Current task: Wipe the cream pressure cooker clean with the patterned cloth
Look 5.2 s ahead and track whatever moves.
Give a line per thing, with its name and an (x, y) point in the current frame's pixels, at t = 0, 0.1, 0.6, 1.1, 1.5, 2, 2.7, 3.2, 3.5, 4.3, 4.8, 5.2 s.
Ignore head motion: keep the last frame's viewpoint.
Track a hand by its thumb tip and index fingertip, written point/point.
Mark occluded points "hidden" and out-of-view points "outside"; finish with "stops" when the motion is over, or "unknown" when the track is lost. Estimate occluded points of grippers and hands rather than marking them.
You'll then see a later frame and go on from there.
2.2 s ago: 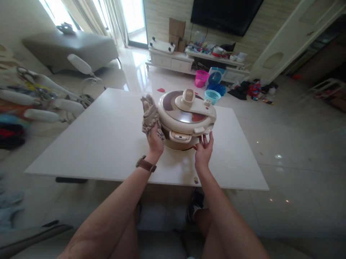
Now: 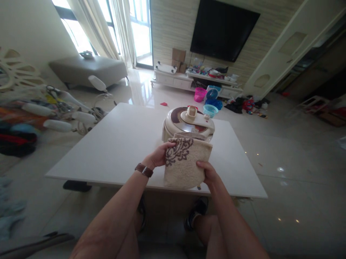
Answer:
beige patterned cloth: (187, 162) (198, 159) (210, 121) (192, 130) (192, 137) (204, 141) (205, 151) (205, 152) (199, 157) (205, 154) (204, 153) (208, 152)
left hand: (174, 145)/(180, 146) (173, 144)/(180, 148) (162, 137)/(172, 141) (157, 134)/(163, 135) (160, 135)/(164, 137) (177, 142)/(177, 145) stops
right hand: (197, 164)/(192, 160) (209, 155)/(202, 152) (204, 126)/(207, 124) (197, 147)/(189, 131) (192, 153)/(193, 139) (197, 151)/(205, 142) (198, 151)/(200, 150) (199, 151)/(200, 149) (196, 155)/(197, 152) (201, 152)/(203, 150) (198, 153)/(199, 150) (207, 151)/(210, 149)

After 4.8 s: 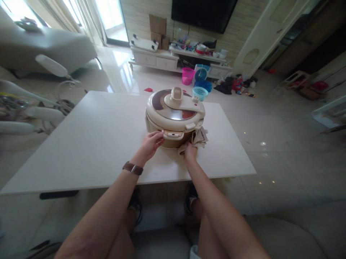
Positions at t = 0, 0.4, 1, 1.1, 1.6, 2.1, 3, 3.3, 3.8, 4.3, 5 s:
cream pressure cooker: (175, 117) (175, 117) (175, 118) (175, 117) (175, 117) (174, 117) (154, 122) (155, 122) (154, 120) (153, 113) (151, 125)
left hand: (165, 133)/(163, 135) (165, 133)/(164, 135) (164, 130)/(169, 136) (170, 135)/(173, 137) (185, 138)/(184, 139) (187, 135)/(186, 136) (129, 134)/(127, 134) (150, 141)/(153, 145) (163, 137)/(165, 139) (165, 124)/(168, 126) (114, 138)/(119, 139)
right hand: (189, 141)/(190, 137) (198, 138)/(201, 135) (196, 138)/(197, 137) (195, 139)/(195, 137) (192, 140)/(193, 138) (191, 141)/(191, 138) (194, 139)/(194, 137) (193, 139)/(193, 137) (193, 140)/(193, 137) (196, 140)/(196, 138) (195, 138)/(196, 136)

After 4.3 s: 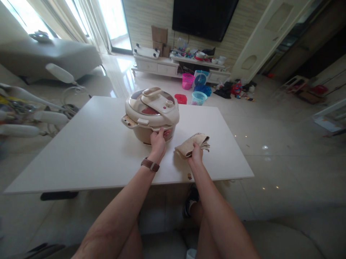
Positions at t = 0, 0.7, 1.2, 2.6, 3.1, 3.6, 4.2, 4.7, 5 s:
cream pressure cooker: (152, 116) (150, 128) (151, 127) (174, 125) stops
beige patterned cloth: (192, 145) (193, 142) (194, 143) hidden (141, 107) (151, 114) (149, 118) (159, 122) (148, 116)
left hand: (163, 127)/(166, 129) (115, 140)/(119, 140) (125, 127)/(127, 128) unknown
right hand: (194, 142)/(193, 141) (192, 140)/(193, 138) (194, 140)/(195, 139) (161, 158)/(160, 159) (162, 162)/(162, 162) (185, 153)/(183, 153) (188, 147)/(185, 148) stops

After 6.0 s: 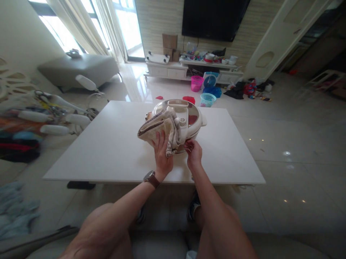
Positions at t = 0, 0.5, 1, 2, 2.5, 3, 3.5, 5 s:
beige patterned cloth: (160, 131) (150, 123) (139, 130) hidden hidden (151, 135) (175, 154) (155, 139)
left hand: (172, 148)/(168, 133) (154, 129)/(152, 122) (135, 131)/(140, 131) unknown
right hand: (192, 140)/(188, 143) (188, 136)/(186, 143) (187, 136)/(186, 143) (186, 135)/(186, 143) (186, 135)/(187, 143) (185, 133)/(184, 142) (188, 131)/(188, 140) (185, 130)/(184, 139)

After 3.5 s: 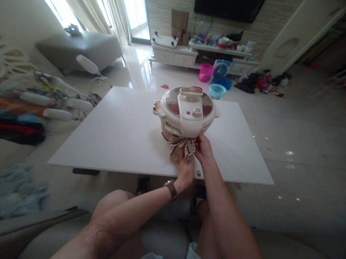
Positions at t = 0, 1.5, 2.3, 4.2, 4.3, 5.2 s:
beige patterned cloth: (182, 149) (161, 131) (138, 124) (206, 132) (206, 133) (209, 134)
left hand: (194, 155)/(195, 148) (159, 124)/(164, 123) (121, 119)/(132, 114) (177, 128)/(175, 133) (177, 128)/(174, 133) (176, 128)/(172, 134)
right hand: (200, 125)/(197, 135) (196, 124)/(194, 134) (199, 130)/(190, 140) (192, 142)/(196, 131) (192, 141)/(199, 132) (202, 135)/(205, 132)

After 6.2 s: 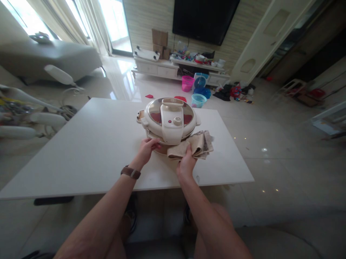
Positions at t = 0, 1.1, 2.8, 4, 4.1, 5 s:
beige patterned cloth: (192, 147) (192, 146) (178, 137) (193, 134) (194, 136) (183, 154)
right hand: (189, 145)/(194, 143) (188, 143)/(188, 141) (169, 150)/(170, 138) (185, 144)/(190, 134) (186, 143)/(191, 134) (184, 151)/(184, 149)

